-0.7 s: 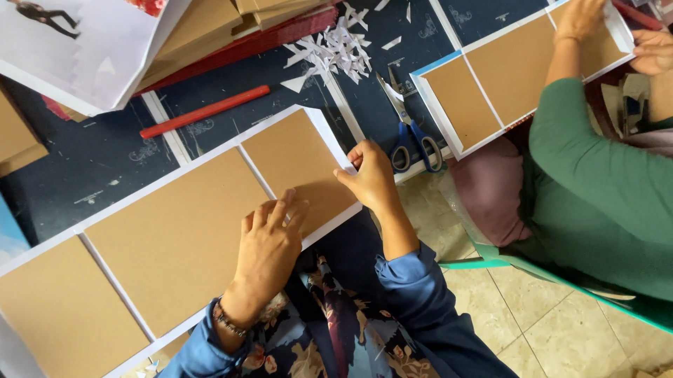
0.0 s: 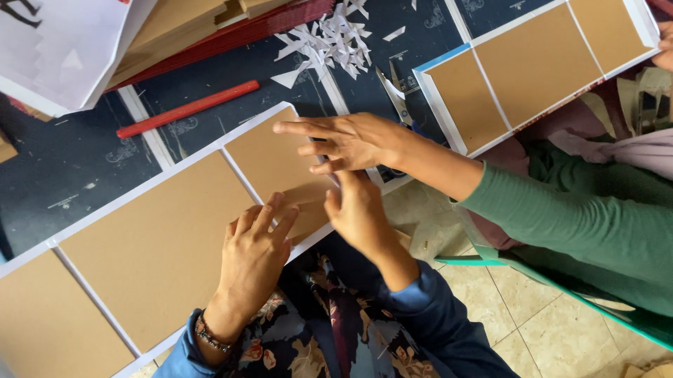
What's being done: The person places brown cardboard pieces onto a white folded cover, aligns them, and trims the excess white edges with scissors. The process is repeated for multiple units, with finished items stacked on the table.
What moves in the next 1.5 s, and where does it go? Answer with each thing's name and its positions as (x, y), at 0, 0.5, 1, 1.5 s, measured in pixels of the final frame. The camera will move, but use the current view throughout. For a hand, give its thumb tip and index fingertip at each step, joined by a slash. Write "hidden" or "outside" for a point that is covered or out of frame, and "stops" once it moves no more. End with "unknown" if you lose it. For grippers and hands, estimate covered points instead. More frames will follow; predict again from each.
white cover with three brown cardboard panels: (156, 248) (154, 249) (145, 291) (176, 248)
blue-handled scissors: (404, 111) (404, 111) (382, 170) (402, 124)
left hand: (284, 246)/(293, 214) (287, 241)/(295, 210) (208, 355)/(227, 338) outside
right hand: (327, 194)/(324, 162) (335, 185)/(329, 156) (380, 183)/(371, 167) (401, 153)/(404, 146)

